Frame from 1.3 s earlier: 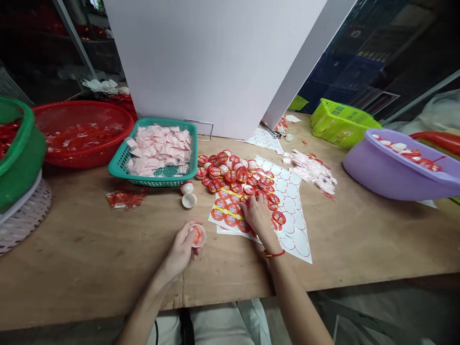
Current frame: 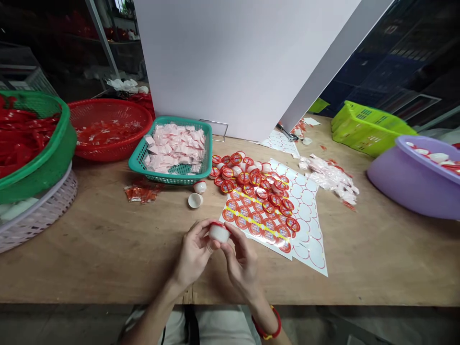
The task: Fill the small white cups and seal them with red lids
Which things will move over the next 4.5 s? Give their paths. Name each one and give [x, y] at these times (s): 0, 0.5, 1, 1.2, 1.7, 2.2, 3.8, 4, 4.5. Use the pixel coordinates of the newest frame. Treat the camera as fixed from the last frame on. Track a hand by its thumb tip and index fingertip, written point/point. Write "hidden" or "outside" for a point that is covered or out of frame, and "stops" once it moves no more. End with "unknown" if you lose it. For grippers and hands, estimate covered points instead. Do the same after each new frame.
small white cup: [218, 234] [224, 233] [223, 228] [224, 205] hidden hidden hidden hidden hidden
small white cup: [195, 200] [195, 200] [195, 200] [195, 200] [175, 214] [143, 230] hidden hidden hidden
red lid with label: [219, 226] [224, 226] [220, 226] [223, 203] [212, 190] stops
left hand: [223, 239]/[218, 222] [224, 237]/[219, 221] [207, 225]/[206, 235] [201, 211]/[191, 192] [181, 217]/[178, 204] [153, 236]/[150, 220] unknown
right hand: [224, 243]/[224, 227] [231, 243]/[231, 228] [219, 231]/[221, 229] [219, 205]/[221, 203] [215, 197]/[215, 193] [171, 197]/[161, 194] unknown

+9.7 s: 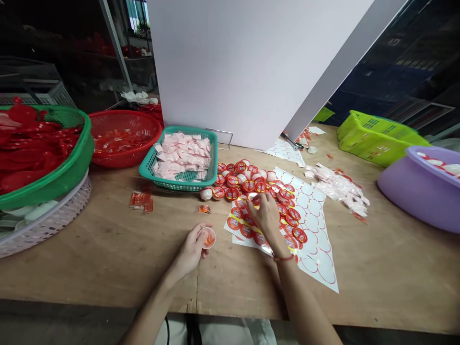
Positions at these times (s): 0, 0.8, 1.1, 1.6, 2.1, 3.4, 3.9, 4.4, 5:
small white cup: [207, 238] [222, 242] [223, 248] [213, 249] [239, 228] hidden hidden [261, 208] [261, 208]
small white cup: hidden hidden hidden hidden hidden hidden hidden [41, 267] [182, 243]
small white cup: hidden hidden hidden hidden hidden hidden hidden [59, 259] [196, 241]
red lid with label: [254, 200] [224, 236] [224, 240] [221, 250] [241, 225] hidden hidden hidden hidden
left hand: [212, 231]/[212, 228] [224, 253]/[221, 231] [224, 256]/[219, 237] [210, 236]/[218, 236] [207, 231]/[209, 232] outside/[0, 242] [28, 222]/[25, 230] [53, 272]/[50, 245] [179, 232]/[182, 239]
right hand: [247, 202]/[250, 202] [226, 248]/[222, 236] [230, 255]/[229, 241] [218, 260]/[217, 252] [231, 229]/[232, 225] unknown

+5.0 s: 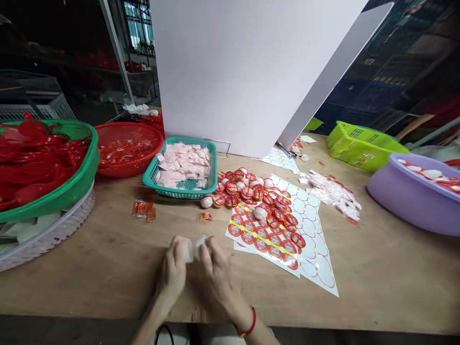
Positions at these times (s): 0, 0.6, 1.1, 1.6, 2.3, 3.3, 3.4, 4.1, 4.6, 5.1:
small white cup: [187, 251] [157, 245] [154, 233] [173, 241] [176, 240] [199, 243] [200, 243] [207, 241] [188, 241] [218, 241]
small white cup: [201, 248] [232, 216] stops
orange sauce sachet: [206, 217] [206, 217] [206, 217] [206, 217] [193, 225] [201, 245] [201, 245] [205, 241] [188, 241] [219, 242]
pale pink packet: hidden hidden [188, 169] [177, 234] [177, 239] hidden hidden hidden hidden hidden
left hand: [183, 240]/[187, 247] [156, 231]/[165, 232] [148, 223]/[158, 222] [173, 226]/[178, 226] [182, 232]/[184, 232] [205, 242]/[204, 230] [208, 241]/[206, 231] [215, 240]/[207, 229] [195, 242]/[191, 229] [226, 243]/[224, 227]
right hand: [203, 243]/[203, 258] [206, 185]/[205, 180] [188, 170]/[185, 172] [175, 231]/[170, 236] [195, 227]/[191, 225] [204, 238]/[199, 237] [206, 237]/[202, 239] [218, 239]/[214, 239] [241, 207]/[239, 204] [276, 216]/[278, 215]

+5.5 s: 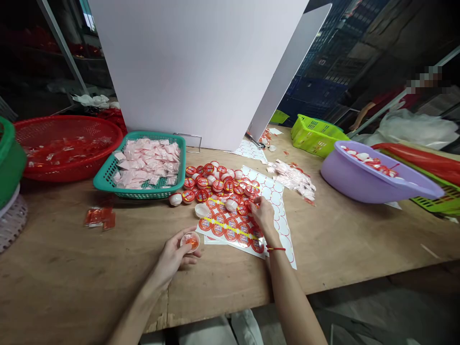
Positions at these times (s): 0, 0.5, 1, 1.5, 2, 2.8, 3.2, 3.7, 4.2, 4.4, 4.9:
small white cup: [190, 242] [193, 242] [196, 242] [202, 247] [204, 246] [191, 250] hidden hidden hidden hidden hidden
small white cup: [202, 211] [202, 211] [202, 211] [202, 211] [202, 211] [202, 211] [203, 214] [145, 235] [113, 244] [115, 243] [108, 252]
red lid with label: hidden hidden [252, 220] [202, 243] [205, 238] [197, 247] hidden hidden hidden hidden hidden
pale pink packet: hidden hidden hidden hidden hidden hidden hidden hidden [145, 188] [126, 204] [108, 249]
left hand: [197, 243]/[197, 226] [199, 243]/[199, 228] [203, 242]/[202, 227] [211, 246]/[213, 239] [205, 249]/[205, 232] [188, 238]/[192, 232] [205, 220]/[204, 207] [152, 239]/[144, 222] [119, 245]/[116, 228] [117, 246]/[116, 228] [106, 252]/[115, 237]
right hand: [251, 202]/[252, 200] [250, 209]/[251, 201] [249, 221]/[251, 219] [206, 251]/[200, 247] [210, 250]/[207, 240] [198, 255]/[194, 245] [212, 202]/[217, 206] [153, 180]/[155, 178] [150, 185]/[152, 184] [132, 200]/[125, 204] [123, 241]/[115, 243]

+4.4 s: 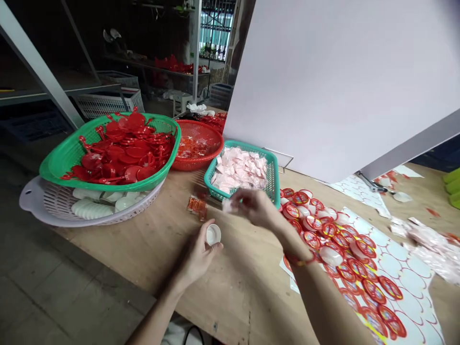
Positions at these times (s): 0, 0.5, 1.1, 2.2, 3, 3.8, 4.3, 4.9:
small white cup: [213, 235] [208, 240] [184, 238] [220, 260] [250, 266] [291, 287] [294, 289] [289, 291]
red lid with label: hidden hidden hidden hidden hidden [348, 276] [298, 286] [304, 293]
orange sauce sachet: [203, 213] [203, 213] [203, 215] [226, 257] [247, 263] [286, 283] [286, 286] [287, 289]
pale pink packet: [229, 205] [209, 238] [184, 237] hidden hidden hidden hidden hidden
left hand: [221, 240]/[215, 222] [213, 241]/[214, 230] [194, 237]/[192, 234] [224, 245]/[227, 250] [261, 265]/[253, 252] [307, 294]/[300, 277] [304, 296]/[305, 280] [302, 295]/[305, 282]
right hand: [235, 203]/[228, 204] [218, 236]/[212, 234] [205, 220]/[205, 223] [233, 249]/[222, 253] [255, 269]/[242, 258] [341, 274]/[342, 273] [303, 301]/[294, 287] [309, 310]/[307, 300]

